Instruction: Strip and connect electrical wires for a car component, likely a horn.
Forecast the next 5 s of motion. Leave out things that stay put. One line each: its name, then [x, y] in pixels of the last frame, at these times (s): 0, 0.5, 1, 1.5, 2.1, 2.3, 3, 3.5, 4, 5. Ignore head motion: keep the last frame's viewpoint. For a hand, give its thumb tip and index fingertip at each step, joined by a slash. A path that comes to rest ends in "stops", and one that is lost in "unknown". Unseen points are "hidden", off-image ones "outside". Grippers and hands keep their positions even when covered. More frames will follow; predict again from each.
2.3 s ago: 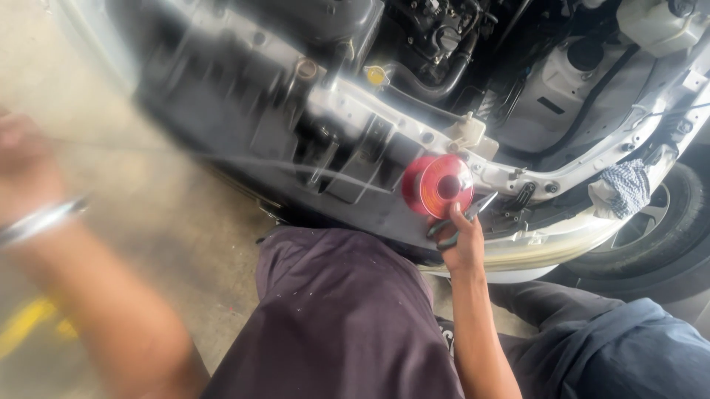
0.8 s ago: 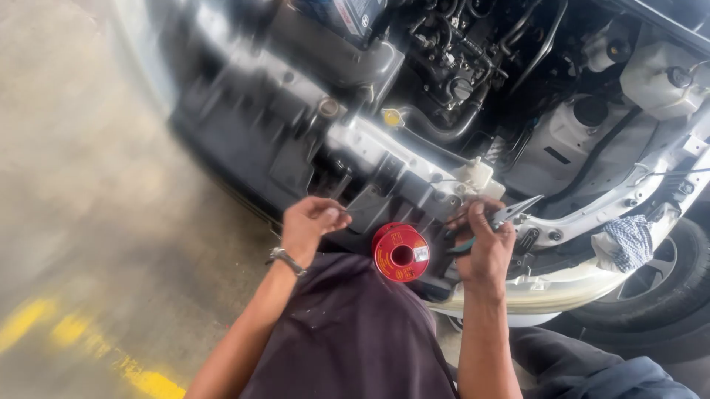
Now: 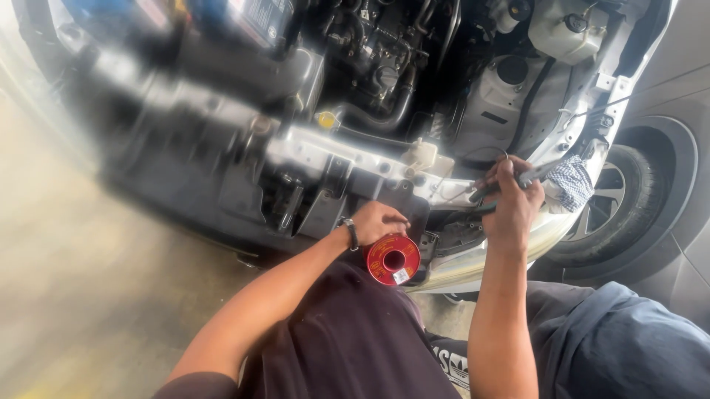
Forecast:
red wire spool: [393, 259] [393, 259] [377, 214] [380, 211] [353, 243] stops
needle-nose pliers with dark green handles: [519, 182] [463, 187] [410, 191] [421, 214] [469, 208] [453, 188] [379, 89] [455, 38] [428, 107] [388, 211]
thin grey electrical wire: [453, 177] [310, 164] [317, 169] [325, 174] [336, 170] [341, 168] [358, 162] [408, 141] [380, 173] [387, 145]
left hand: [403, 226]/[405, 223] [356, 193]/[360, 192] [353, 197]/[352, 197] [339, 193]/[340, 194] [358, 215]/[359, 211] [371, 270]/[375, 268] [366, 215]/[370, 208] [365, 206]/[370, 205] [361, 199]/[365, 201] [357, 191]/[357, 189]
right hand: [501, 161]/[497, 160] [445, 186]/[446, 179] [385, 206]/[382, 192] [402, 223]/[411, 212] [431, 190]/[437, 178] [429, 199]/[435, 182] [360, 114]/[361, 105] [431, 66]/[435, 50] [435, 218]/[420, 194] [382, 221]/[393, 218]

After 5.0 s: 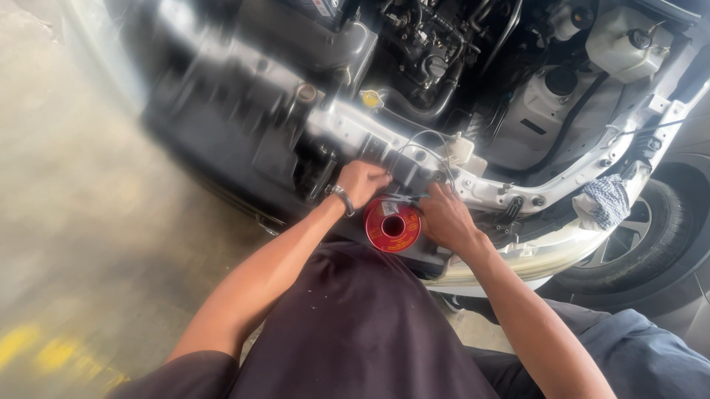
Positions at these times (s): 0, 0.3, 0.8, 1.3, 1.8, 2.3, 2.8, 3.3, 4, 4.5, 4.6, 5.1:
needle-nose pliers with dark green handles: [419, 202] [416, 196] [407, 196] [403, 214] [427, 207] [482, 213] [451, 242] [451, 225] [448, 216] [426, 200] [424, 165] [389, 126]
thin grey electrical wire: [423, 134] [431, 128] [428, 127] [402, 128] [399, 163] [432, 183] [377, 163] [394, 164] [384, 164] [415, 292] hidden hidden
left hand: [388, 179]/[387, 177] [394, 180]/[391, 175] [393, 180]/[390, 176] [383, 163]/[385, 166] [400, 197]/[413, 196] [434, 226]/[435, 217] [423, 210]/[429, 208] [443, 219]/[443, 212] [435, 218]/[442, 208] [412, 208]/[421, 222] [416, 199]/[428, 222] [391, 139]/[365, 141]
right hand: [413, 211]/[423, 209] [417, 212]/[419, 205] [404, 205]/[414, 205] [397, 221]/[415, 219] [425, 214]/[427, 207] [452, 216]/[449, 210] [448, 242]/[424, 237] [437, 232]/[442, 228] [456, 215]/[465, 219] [429, 200]/[444, 210] [417, 179]/[430, 188] [392, 139]/[399, 138]

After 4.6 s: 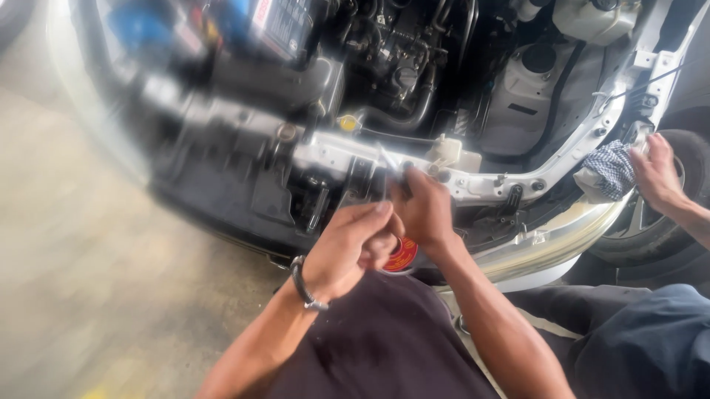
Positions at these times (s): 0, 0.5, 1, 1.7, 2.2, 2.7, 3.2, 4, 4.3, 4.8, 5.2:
needle-nose pliers with dark green handles: [395, 173] [356, 142] [357, 130] [230, 293] [353, 246] [343, 306] [339, 302] [354, 298] [424, 303] [471, 386] [505, 384]
thin grey electrical wire: hidden hidden hidden hidden [159, 297] [270, 205] [264, 235] [281, 235] [353, 216] [438, 323] [493, 343]
left hand: [382, 209]/[398, 230] [359, 154]/[335, 160] [356, 140]/[334, 151] [222, 322]/[222, 340] [254, 316]/[233, 351] [327, 318]/[301, 323] [337, 310]/[308, 323] [349, 306]/[318, 319] [420, 337]/[393, 323] outside [500, 384]/[481, 388]
right hand: [391, 188]/[405, 195] [363, 153]/[371, 151] [362, 142]/[368, 139] [227, 308]/[239, 301] [356, 242]/[356, 224] [340, 301]/[334, 289] [342, 297]/[340, 276] [353, 290]/[352, 271] [415, 309]/[416, 311] outside [490, 380]/[485, 398]

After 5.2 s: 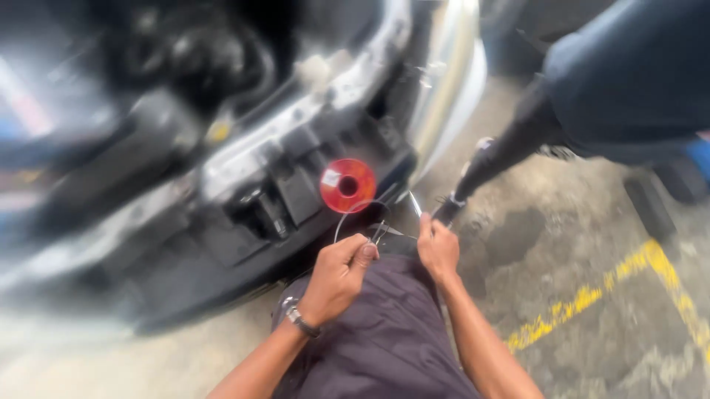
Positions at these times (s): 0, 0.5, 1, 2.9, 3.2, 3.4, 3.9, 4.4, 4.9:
needle-nose pliers with dark green handles: [420, 214] [267, 151] [80, 337] stops
thin grey electrical wire: [353, 209] [206, 254] [232, 298] hidden hidden hidden [24, 282] [5, 316] hidden
small brass terminal connector: hidden hidden hidden hidden hidden hidden [73, 239] [48, 273] [15, 305]
left hand: [375, 241]/[371, 253] [219, 288]/[251, 304] [210, 303]/[250, 329] unknown
right hand: [419, 215]/[428, 230] [285, 144]/[288, 133] [251, 284]/[237, 282] outside outside outside [98, 240]/[68, 223] [62, 260]/[37, 259] [49, 295]/[4, 294]

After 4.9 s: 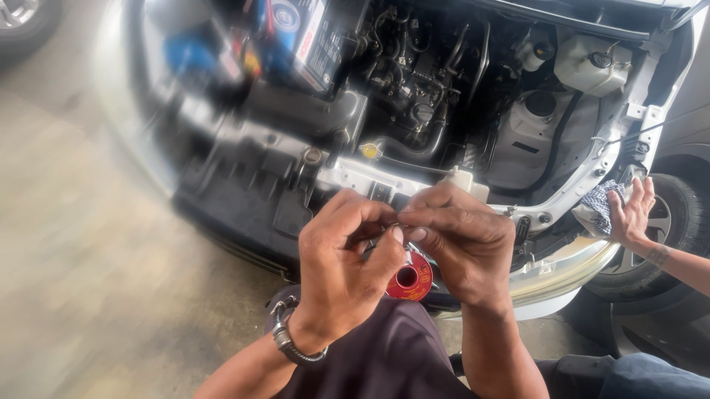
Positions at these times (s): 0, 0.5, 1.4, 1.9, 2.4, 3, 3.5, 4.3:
needle-nose pliers with dark green handles: [416, 250] [434, 258] [447, 263] [421, 241] [420, 245] [413, 239] [402, 264] [415, 282]
thin grey electrical wire: hidden hidden [372, 260] [371, 264] [362, 244] [340, 242] [232, 208] [228, 217]
small brass terminal connector: [395, 224] [397, 229] [359, 220] [378, 236] [381, 236] [374, 224] [371, 238] [371, 244]
left hand: [396, 229]/[394, 223] [389, 227]/[385, 227] [347, 221]/[353, 221] [367, 238]/[372, 242] [368, 242]/[369, 245] [364, 234]/[360, 233] [367, 249]/[347, 230] [360, 251]/[350, 236]
right hand: [406, 232]/[405, 218] [409, 229]/[419, 196] [447, 276]/[453, 277] [402, 242]/[424, 237] [405, 238]/[429, 246] [390, 239]/[409, 238] [380, 274]/[392, 270] [395, 302]/[403, 295]

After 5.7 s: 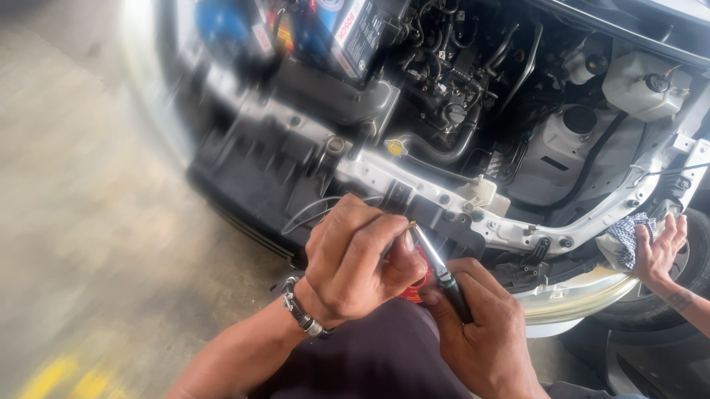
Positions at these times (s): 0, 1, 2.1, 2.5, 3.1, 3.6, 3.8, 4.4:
needle-nose pliers with dark green handles: [446, 278] [445, 259] [438, 244] [428, 242] [410, 242] [412, 248] [413, 233] [402, 226]
thin grey electrical wire: [311, 206] [407, 259] [370, 242] [372, 240] [375, 237] [319, 250] [373, 241] [378, 246]
small brass terminal connector: [412, 224] [404, 228] [404, 219] [399, 217] [394, 214] [397, 227] [397, 214] hidden
left hand: [407, 230]/[398, 215] [395, 234]/[398, 231] [397, 228]/[396, 225] [396, 224]/[396, 223] [393, 216]/[389, 211] [404, 232]/[393, 221] [399, 222]/[392, 214] [373, 203]/[377, 201]
right hand: [424, 287]/[434, 279] [425, 263]/[449, 263] [419, 241]/[437, 241] [403, 242]/[429, 219] [402, 241]/[408, 210] [396, 241]/[399, 233] [399, 226]/[402, 224] [394, 233]/[403, 227]

